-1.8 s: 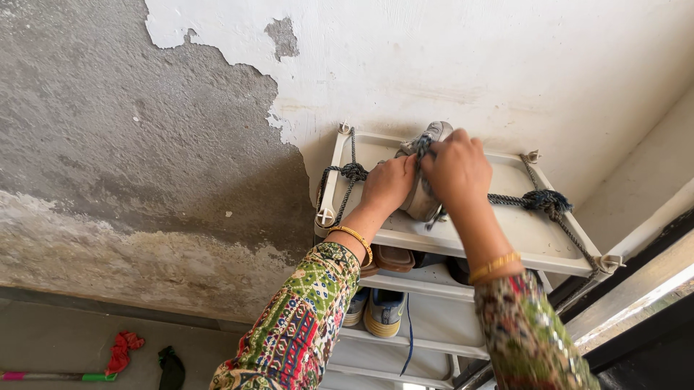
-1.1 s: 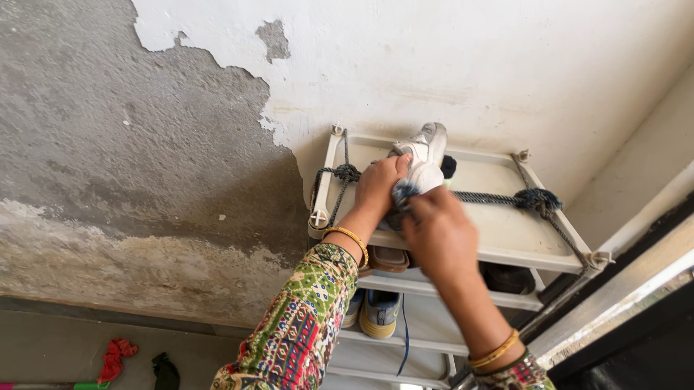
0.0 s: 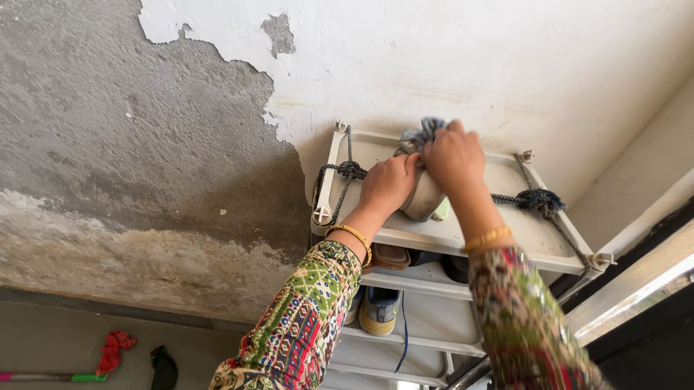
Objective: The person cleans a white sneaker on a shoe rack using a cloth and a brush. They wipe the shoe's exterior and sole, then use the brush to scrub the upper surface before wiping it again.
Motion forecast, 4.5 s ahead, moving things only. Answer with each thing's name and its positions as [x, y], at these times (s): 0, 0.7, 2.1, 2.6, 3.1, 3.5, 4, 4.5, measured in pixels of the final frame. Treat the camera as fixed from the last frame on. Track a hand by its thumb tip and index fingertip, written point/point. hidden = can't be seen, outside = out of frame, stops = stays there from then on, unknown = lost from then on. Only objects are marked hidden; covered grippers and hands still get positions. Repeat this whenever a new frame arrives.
white sneaker: [423, 179] [425, 179] [423, 176] [424, 168] [424, 179] [425, 178] [427, 165] [426, 181]
blue patterned cloth: [426, 135] [429, 140] [440, 154] [440, 159] [434, 148] [436, 151] [441, 160] [435, 135]
left hand: [414, 155]/[411, 169] [415, 156]/[414, 167] [419, 167]/[416, 182] [421, 163]/[416, 180] [421, 164]/[417, 180] [420, 163]/[417, 180] [424, 165]/[419, 182] [425, 165]/[423, 178]
right hand: [428, 143]/[438, 145] [432, 150]/[441, 149] [435, 163]/[444, 165] [427, 175]/[441, 179] [436, 157]/[449, 161] [435, 160]/[448, 165] [429, 174]/[446, 181] [439, 145]/[453, 146]

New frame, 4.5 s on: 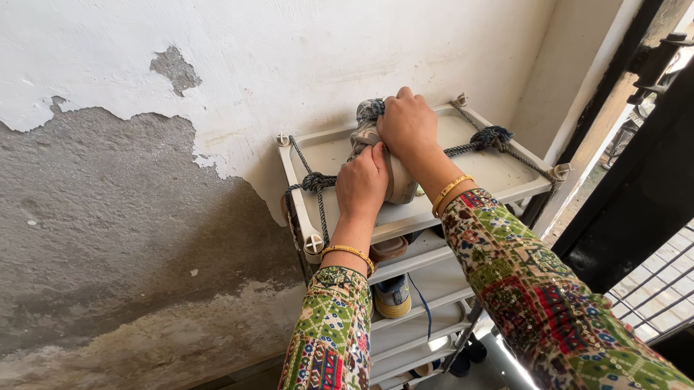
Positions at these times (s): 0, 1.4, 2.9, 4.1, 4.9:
white sneaker: [385, 158] [381, 141] [378, 145] [380, 164] [374, 149]
blue patterned cloth: [373, 110] [399, 164] [392, 133] [346, 121] [390, 163]
left hand: [379, 144]/[380, 157] [372, 141]/[373, 158] [369, 152]/[367, 163] [367, 152]/[367, 165] [363, 149]/[363, 159]
right hand: [381, 118]/[393, 114] [399, 185]/[409, 168] [389, 156]/[402, 154] [355, 119]/[348, 106] [405, 164]/[402, 149]

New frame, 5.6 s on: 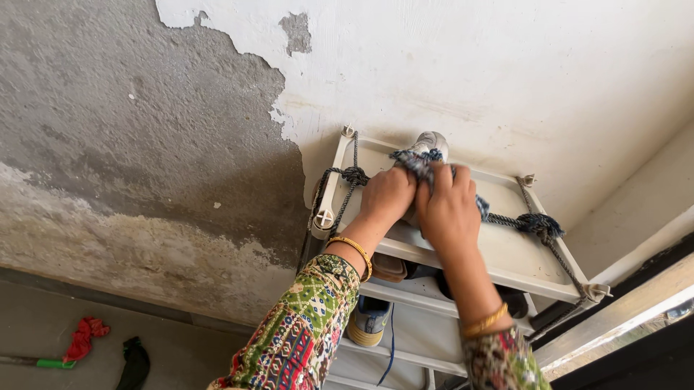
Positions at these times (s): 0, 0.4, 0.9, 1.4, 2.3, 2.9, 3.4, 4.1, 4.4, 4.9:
white sneaker: [421, 173] [422, 178] [435, 186] [438, 183] [447, 190] [441, 190] [440, 189] [439, 192] [445, 194] [439, 200]
blue patterned cloth: [425, 168] [427, 149] [485, 175] [487, 192] [472, 182] [469, 180] [476, 194] [474, 193] [474, 210] [477, 196]
left hand: [409, 170]/[406, 184] [420, 168]/[414, 180] [463, 213]/[444, 210] [480, 196]/[461, 197] [482, 203]/[470, 209] [473, 184]/[470, 188] [469, 183]/[463, 193] [472, 188]/[466, 196] [468, 187]/[461, 197] [470, 192]/[462, 203]
right hand: [423, 184]/[433, 165] [429, 168]/[441, 152] [486, 185]/[491, 179] [480, 212]/[501, 200] [486, 183]/[478, 181] [484, 182]/[486, 176] [475, 214]/[491, 197] [480, 207]/[489, 194] [465, 228]/[485, 214] [482, 204]/[485, 199]

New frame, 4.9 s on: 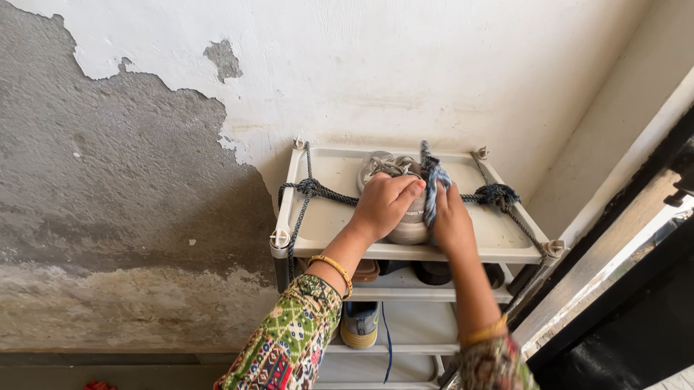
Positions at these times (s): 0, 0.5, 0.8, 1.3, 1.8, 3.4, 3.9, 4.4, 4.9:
white sneaker: [396, 195] [399, 192] [398, 193] [399, 195] [399, 195] hidden [415, 189] [401, 185] [397, 195]
blue patterned cloth: [434, 182] [432, 173] [429, 210] [438, 212] [432, 212] hidden [440, 217] [426, 208] [440, 196]
right hand: [438, 190]/[442, 183] [437, 185]/[438, 177] [417, 229]/[444, 198] [429, 222]/[435, 192] [417, 227]/[436, 186] unknown

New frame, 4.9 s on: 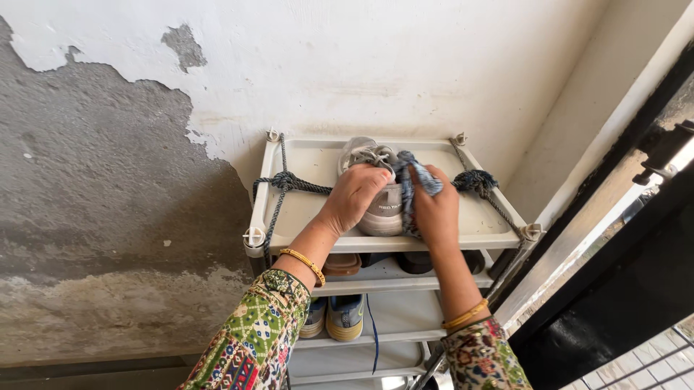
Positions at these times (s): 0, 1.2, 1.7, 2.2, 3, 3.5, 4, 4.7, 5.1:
white sneaker: [373, 184] [353, 172] [354, 176] [357, 180] [358, 176] [359, 175] [364, 189] [332, 192] [344, 188]
blue patterned cloth: [416, 182] [388, 197] [401, 203] [411, 185] [411, 191] [411, 183] [412, 181] [375, 157] [379, 170]
left hand: [384, 175]/[382, 190] [380, 180]/[385, 191] [380, 176]/[389, 191] [380, 173]/[387, 190] [397, 191]/[382, 195] [402, 199]/[378, 196] [355, 183]/[349, 188] [343, 167]/[337, 194] [360, 170]/[348, 198]
right hand: [404, 180]/[410, 179] [363, 207]/[398, 182] [386, 204]/[409, 189] [402, 169]/[418, 175] [405, 197]/[412, 194] [407, 194]/[413, 186] [410, 176]/[419, 168] [370, 137]/[379, 137] [368, 174]/[378, 169]

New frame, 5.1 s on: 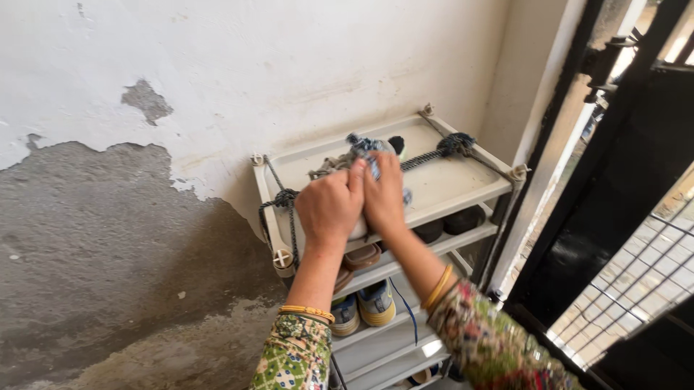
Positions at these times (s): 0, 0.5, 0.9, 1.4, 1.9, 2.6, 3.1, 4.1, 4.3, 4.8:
white sneaker: [349, 182] [375, 180] [375, 186] [372, 186] [364, 181] [378, 189] [384, 190] [392, 193] stops
blue patterned cloth: [372, 157] [444, 151] [348, 156] [390, 142] [309, 176] [331, 167] [400, 141] [402, 140] [339, 176] [395, 141]
left hand: [360, 161]/[355, 190] [376, 212]/[358, 207] [379, 228]/[379, 227] [379, 215]/[367, 216] [380, 211]/[369, 212] [390, 225]/[378, 226] [391, 234]/[378, 239] [398, 239]/[386, 241] [396, 236]/[385, 238] [396, 236]/[381, 238]
right hand: [363, 164]/[370, 157] [469, 127]/[455, 126] [333, 169]/[340, 165] [385, 157]/[392, 148] [312, 175]/[316, 171] [332, 174]/[338, 167] [393, 145]/[400, 138] [398, 149]/[402, 143] [342, 187]/[342, 175] [392, 144]/[398, 139]

